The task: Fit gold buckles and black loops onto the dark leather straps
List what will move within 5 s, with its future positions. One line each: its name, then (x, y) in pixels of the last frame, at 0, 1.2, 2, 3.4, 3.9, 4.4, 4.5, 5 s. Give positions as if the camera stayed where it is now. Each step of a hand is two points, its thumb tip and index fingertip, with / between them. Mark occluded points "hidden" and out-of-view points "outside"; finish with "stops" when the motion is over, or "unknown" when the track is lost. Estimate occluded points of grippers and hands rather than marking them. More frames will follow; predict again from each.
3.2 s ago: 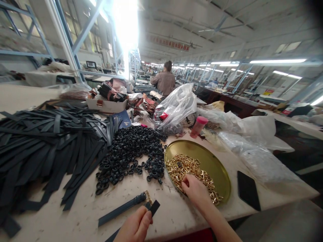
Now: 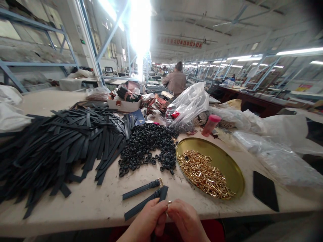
dark leather strap: (161, 199) (171, 207) (172, 197) (172, 202) (174, 200) (171, 206) (172, 208) (173, 216)
gold buckle: (169, 205) (178, 216) (182, 197) (182, 202) (171, 202) (171, 212) (172, 214) (171, 223)
left hand: (170, 201)/(167, 212) (178, 212)/(170, 221) (181, 196)/(176, 204) (178, 203)/(181, 212) (171, 206)/(172, 217) (170, 211)/(169, 218) (171, 214)/(169, 220) (170, 221)/(167, 228)
right hand: (170, 211)/(168, 218) (181, 231)/(177, 233) (182, 218)/(185, 222) (180, 207)/(181, 204) (175, 199)/(175, 199) (174, 204)/(172, 209) (176, 205)/(173, 210) (172, 216)/(173, 219)

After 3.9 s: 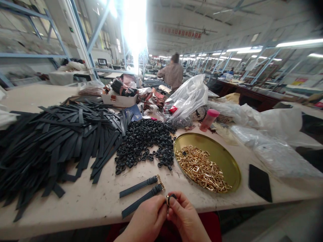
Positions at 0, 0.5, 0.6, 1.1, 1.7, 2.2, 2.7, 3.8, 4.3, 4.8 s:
dark leather strap: (171, 198) (168, 204) (169, 206) (170, 214) (155, 186) (148, 185) (151, 189) (163, 202) (161, 218) (165, 217)
gold buckle: (168, 200) (169, 210) (170, 212) (169, 221) hidden hidden hidden (162, 199) (168, 212) (180, 207)
black loop: hidden hidden hidden hidden hidden (157, 171) (159, 185) (167, 202) (167, 219) (173, 212)
left hand: (169, 204)/(169, 215) (168, 210)/(166, 216) (168, 213)/(166, 218) (168, 219)/(164, 226) (154, 188)/(155, 188) (147, 188)/(148, 191) (153, 191)/(154, 196) (164, 203)/(165, 195) (163, 218)/(159, 217) (170, 222)/(168, 220)
right hand: (172, 198)/(172, 197) (171, 203)/(169, 206) (173, 203)/(170, 208) (169, 214)/(170, 216) (161, 168)/(160, 172) (159, 170)/(156, 170) (160, 180)/(163, 186) (169, 197)/(164, 199) (169, 221)/(169, 221) (171, 207)/(171, 201)

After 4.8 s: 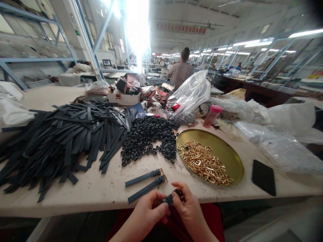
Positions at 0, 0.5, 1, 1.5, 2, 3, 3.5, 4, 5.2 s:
dark leather strap: (167, 201) (169, 202) (168, 212) (169, 218) (166, 208) (157, 196) (146, 182) (137, 179) (134, 178)
gold buckle: (181, 194) (180, 200) hidden hidden hidden hidden hidden hidden hidden
left hand: (171, 204)/(169, 204) (169, 204)/(170, 207) (169, 216)/(169, 217) (167, 224)/(170, 223) (165, 213)/(171, 216) (159, 202)/(159, 209) (151, 185)/(151, 186) (117, 150)/(117, 150) (144, 171)/(146, 177)
right hand: (173, 193)/(173, 189) (171, 198)/(171, 199) (173, 211)/(172, 214) (174, 218)/(170, 216) (172, 211)/(171, 213) (164, 198)/(162, 200) (153, 181)/(151, 182) (147, 177)/(148, 168) (156, 153)/(156, 156)

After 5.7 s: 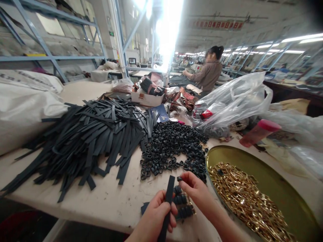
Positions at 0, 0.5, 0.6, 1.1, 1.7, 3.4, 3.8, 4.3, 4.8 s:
dark leather strap: (168, 204) (184, 214) (191, 220) (195, 221) (195, 229) hidden (206, 235) (197, 220) (175, 210)
black loop: (179, 179) (200, 214) (206, 223) (206, 225) (199, 228) hidden hidden hidden hidden
gold buckle: hidden hidden hidden hidden hidden hidden (211, 221) (175, 208) (177, 209)
left hand: (173, 204)/(174, 198) (203, 217)/(193, 216) (212, 229)/(199, 229) (202, 223)/(199, 230) (198, 234)/outside unknown
right hand: (180, 181)/(179, 182) (200, 217)/(197, 216) (211, 224)/(204, 224) (211, 228)/(209, 236) (205, 234)/(204, 234) (222, 181)/(222, 182) (218, 221)/(214, 215) (207, 216)/(202, 210) (200, 212)/(195, 211)

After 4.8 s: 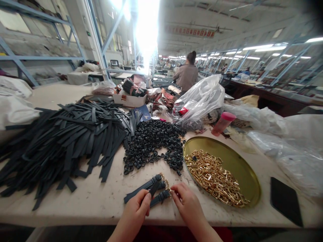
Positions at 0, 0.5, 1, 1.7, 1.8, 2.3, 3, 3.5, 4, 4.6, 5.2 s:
dark leather strap: (151, 192) (138, 192) (147, 204) (171, 204) (173, 207) (174, 218) (173, 217) (166, 197) (172, 203) (168, 216) (165, 214)
gold buckle: (153, 191) (154, 191) (156, 192) (171, 201) (174, 206) (172, 221) (167, 217) hidden hidden (169, 214) (176, 209)
black loop: hidden hidden hidden hidden hidden hidden hidden hidden (179, 195) (174, 217) (174, 215)
left hand: (150, 194)/(149, 205) (137, 197)/(139, 206) (145, 205)/(147, 216) (172, 209)/(171, 213) (175, 212)/(172, 215) (177, 221)/(172, 228) (172, 225)/(164, 225) (167, 197)/(166, 201) (172, 203)/(171, 211) (167, 218)/(169, 208) (170, 213)/(167, 214)
right hand: (174, 191)/(171, 192) (151, 196)/(150, 193) (155, 193)/(159, 196) (173, 201)/(172, 203) (177, 203)/(174, 204) (178, 214)/(176, 222) (171, 217)/(173, 221) (179, 172)/(179, 175) (180, 195)/(180, 197) (182, 209)/(173, 215) (177, 211)/(176, 218)

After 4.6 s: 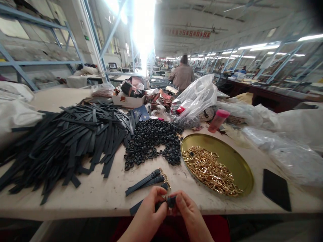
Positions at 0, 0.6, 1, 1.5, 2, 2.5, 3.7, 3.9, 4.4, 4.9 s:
dark leather strap: (166, 202) (163, 201) (168, 205) (173, 238) outside (174, 232) (171, 224) (170, 226) (159, 229) (153, 234)
black loop: hidden hidden (171, 205) (172, 212) (173, 221) (174, 230) (174, 224) (171, 226) (176, 217) (173, 223)
gold buckle: (166, 200) (173, 197) (184, 201) hidden hidden hidden (186, 231) (184, 234) (187, 229) (189, 224)
black loop: (171, 202) (171, 202) (179, 201) hidden hidden hidden (181, 224) (181, 222) (179, 215) (177, 223)
left hand: (165, 204)/(166, 196) (168, 200)/(165, 202) (172, 210)/(171, 206) (174, 241)/(173, 232) outside/(174, 237) (173, 236)/(179, 227) (172, 230)/(174, 237) (172, 231)/outside (171, 211)/(179, 232) (177, 226)/(172, 230)
right hand: (177, 195)/(170, 201) (173, 197)/(173, 204) (174, 199)/(175, 199) (177, 234)/(179, 241) outside (179, 230)/(179, 234) (178, 225)/(173, 223) (176, 226)/(172, 223) (181, 207)/(175, 210) (179, 213)/(174, 217)

